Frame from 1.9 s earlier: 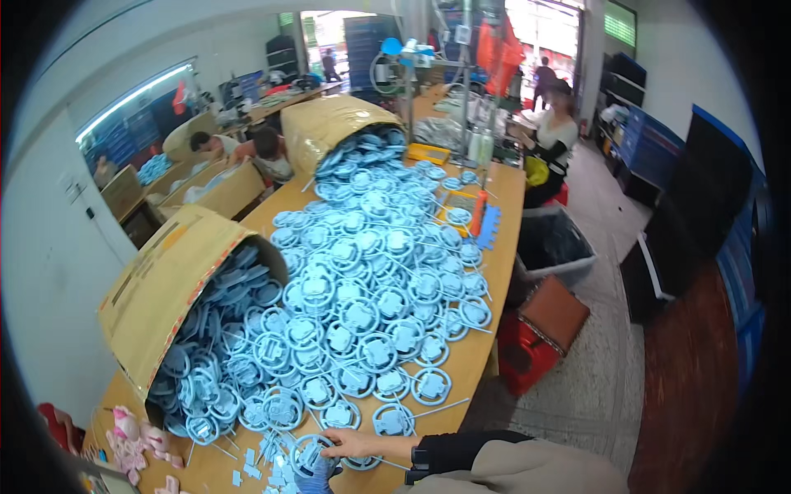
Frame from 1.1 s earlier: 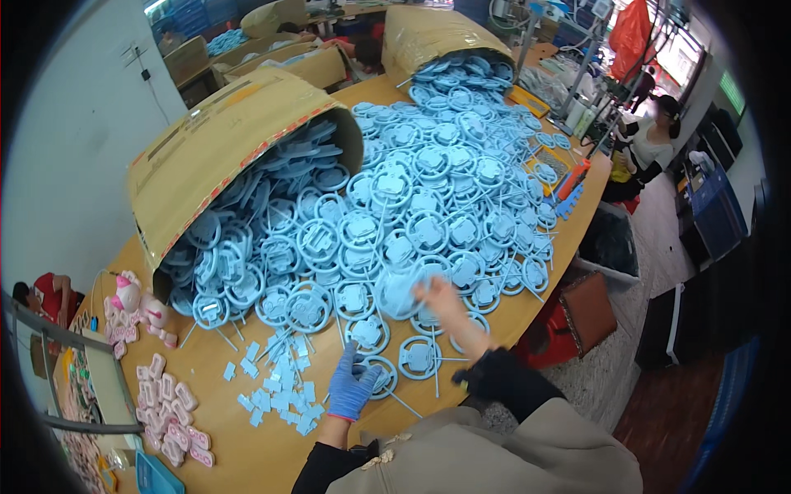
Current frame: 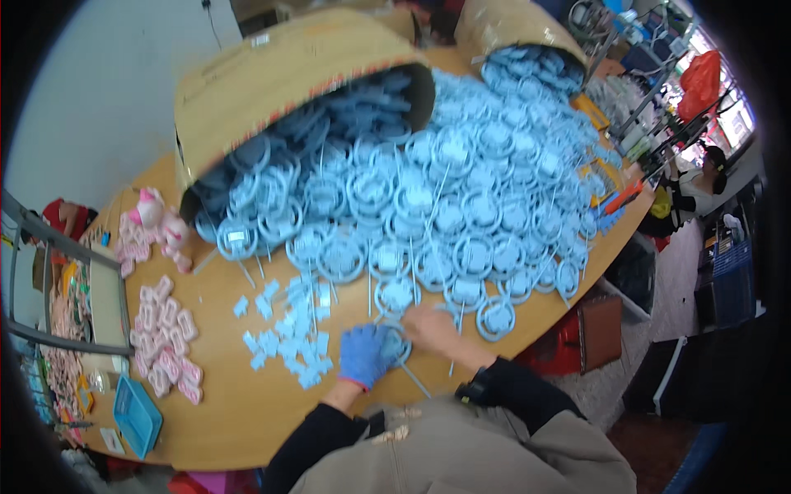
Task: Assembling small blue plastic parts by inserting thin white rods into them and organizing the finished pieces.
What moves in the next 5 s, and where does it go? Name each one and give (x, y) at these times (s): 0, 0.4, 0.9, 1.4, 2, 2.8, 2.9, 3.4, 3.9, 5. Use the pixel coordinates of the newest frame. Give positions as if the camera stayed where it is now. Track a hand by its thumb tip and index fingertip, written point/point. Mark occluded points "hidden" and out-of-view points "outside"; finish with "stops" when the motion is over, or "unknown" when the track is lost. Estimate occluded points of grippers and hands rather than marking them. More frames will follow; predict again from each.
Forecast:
blue plastic ring with rod: (392, 345) (379, 345) (310, 395) (293, 437) (273, 391) (320, 354) (326, 353) (332, 345) (331, 352) (455, 210)
small blue plastic cover: hidden hidden hidden (309, 353) (269, 367) hidden hidden hidden hidden hidden
left hand: (396, 351)/(385, 330) (384, 359)/(369, 330) (307, 399)/(298, 382) (287, 447)/(283, 429) (277, 395)/(266, 384) (315, 356)/(315, 342) (321, 355)/(320, 340) (331, 352)/(326, 336) (326, 354)/(323, 339) (347, 367)/(342, 351)
right hand: (407, 339)/(408, 322) (383, 347)/(394, 326) (327, 374)/(321, 361) (321, 355)/(305, 340) (287, 376)/(284, 373) (325, 348)/(325, 334) (331, 342)/(332, 328) (339, 337)/(344, 326) (341, 348)/(342, 341) (463, 218)/(463, 216)

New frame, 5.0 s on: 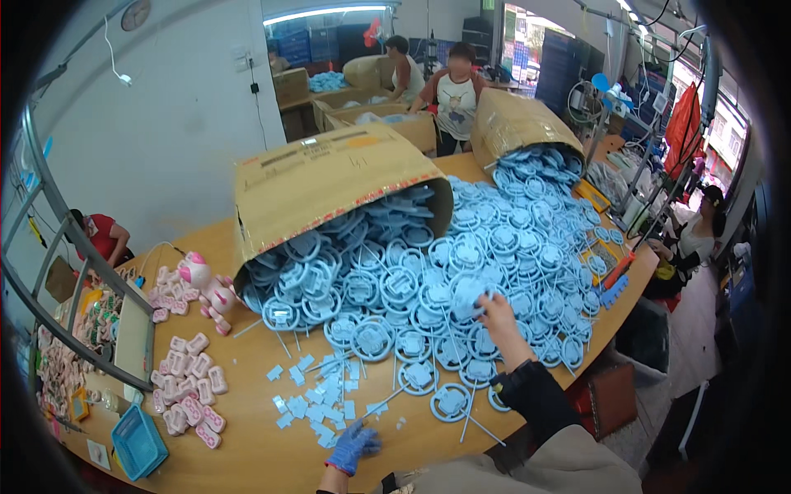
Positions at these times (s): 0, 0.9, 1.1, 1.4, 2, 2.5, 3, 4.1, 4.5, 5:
left hand: (369, 431)/(364, 420) (357, 430)/(359, 425) (358, 431)/(359, 424) (358, 431)/(360, 426) (354, 433)/(358, 427) (354, 434)/(358, 427) (354, 430)/(354, 423) (322, 404)/(315, 393) (315, 380)/(298, 359) (353, 380)/(340, 355)
right hand: (476, 304)/(476, 302) (447, 365)/(444, 365) (448, 364)/(445, 366) (449, 366)/(444, 366) (446, 368)/(441, 368) (446, 368)/(441, 369) (441, 370)/(440, 370) (356, 380)/(354, 371) (353, 369)/(352, 348) (356, 388)/(346, 365)

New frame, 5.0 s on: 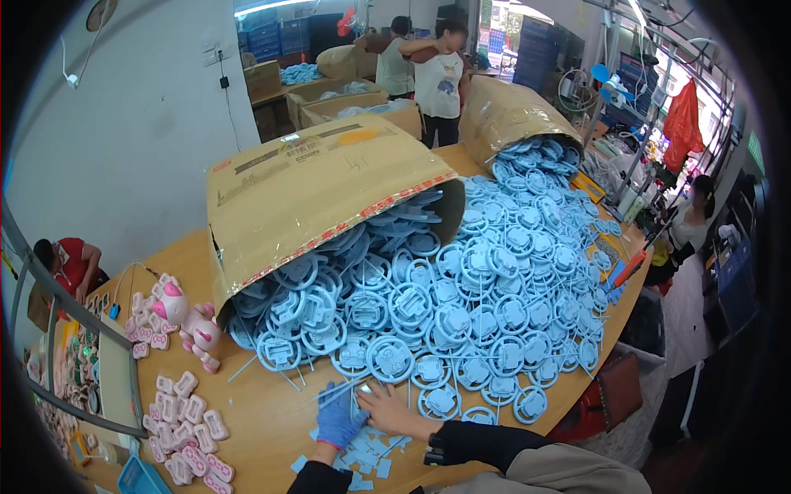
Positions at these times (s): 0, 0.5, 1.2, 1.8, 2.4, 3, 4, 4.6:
blue plastic ring with rod: (391, 359) (391, 359) (391, 359) (386, 360) (381, 388) (413, 445) (579, 479) outside
small blue plastic cover: hidden hidden (393, 418) (406, 431) (415, 426) (465, 426) (578, 450) outside
left hand: (368, 411)/(349, 386) (342, 419)/(322, 400) (356, 480)/(322, 465) (387, 374)/(375, 371) (373, 398)/(372, 393) (398, 439)/(402, 431) (586, 474)/(572, 463) outside
right hand: (372, 420)/(359, 397) (393, 437)/(390, 432) (410, 423)/(406, 419) (414, 437)/(410, 424) (420, 431)/(423, 427) (470, 424)/(465, 425) (582, 446)/(582, 446) outside

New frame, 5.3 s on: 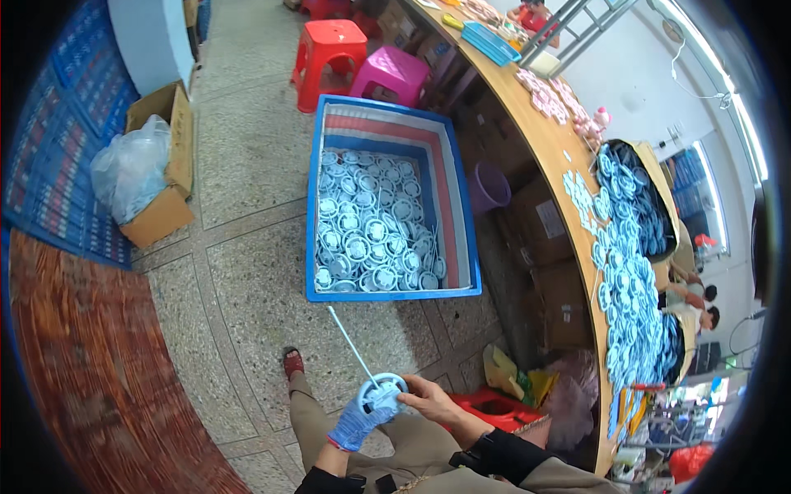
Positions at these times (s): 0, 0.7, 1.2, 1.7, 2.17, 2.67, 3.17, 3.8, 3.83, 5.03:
blue plastic ring with rod: (383, 395) (369, 394) (375, 381) (387, 392) (361, 411) (431, 383) (540, 323) (627, 282) (629, 283) hidden
left hand: (393, 407)/(386, 386) (374, 400)/(370, 396) (378, 390)/(380, 381) (391, 395)/(390, 393) (367, 409)/(365, 408) (450, 382)/(447, 373) (472, 338)/(459, 330) (471, 281)/(467, 282) (480, 278)/(476, 279) (601, 193)/(596, 192)
right hand: (398, 396)/(394, 382) (397, 430)/(414, 415) (399, 423)/(419, 407) (407, 427)/(426, 415) (409, 429)/(425, 421) (458, 377)/(445, 375) (544, 330)/(543, 317) (628, 288)/(625, 289) (633, 288)/(631, 291) (595, 215)/(601, 204)

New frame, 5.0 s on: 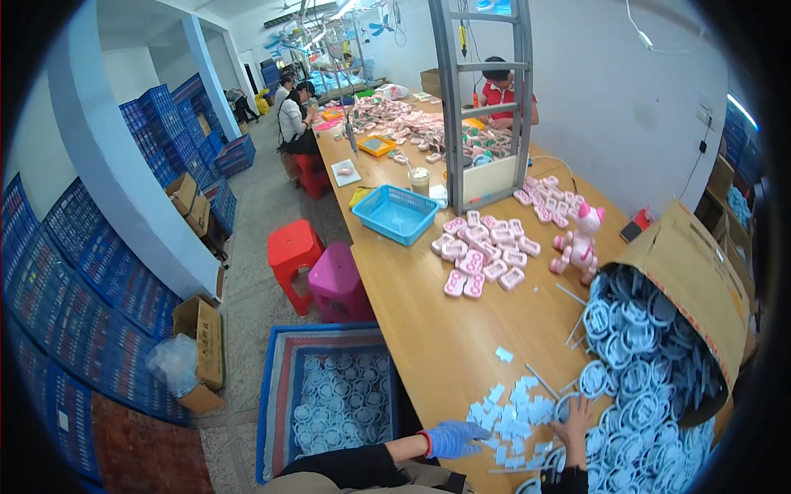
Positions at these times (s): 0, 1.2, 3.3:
left hand: (479, 451)/(488, 439) (375, 454)/(408, 468) outside/(458, 493)
right hand: (555, 422)/(574, 397) outside unknown

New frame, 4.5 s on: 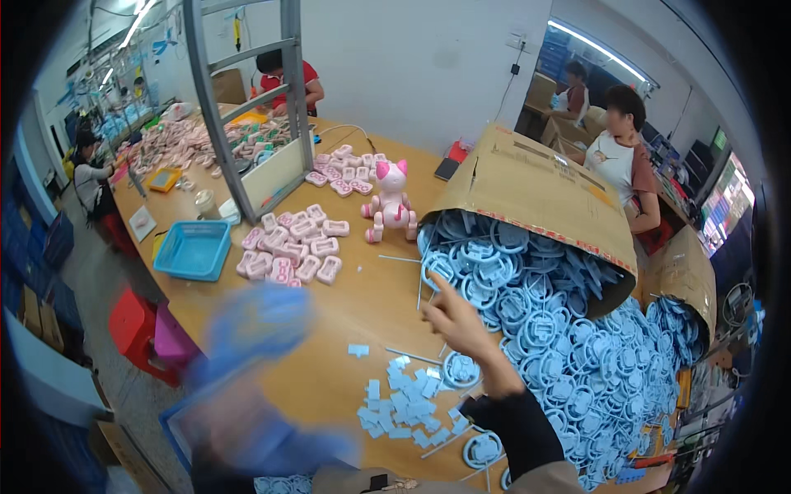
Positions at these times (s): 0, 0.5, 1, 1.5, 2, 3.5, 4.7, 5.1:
left hand: (309, 358)/(263, 299) (331, 343)/(332, 330) (343, 340)/(344, 332) (344, 338)/(344, 329) (340, 337)/(341, 330) (411, 272)/(402, 247) (394, 254)/(391, 252) (395, 363)/(392, 335)
right hand: (426, 311)/(433, 277) (385, 243)/(397, 243) (394, 229)/(401, 225) (386, 227)/(402, 221) (393, 278)/(410, 263) (540, 329)/(551, 314) (603, 317)/(613, 310) (545, 440)/(557, 432)

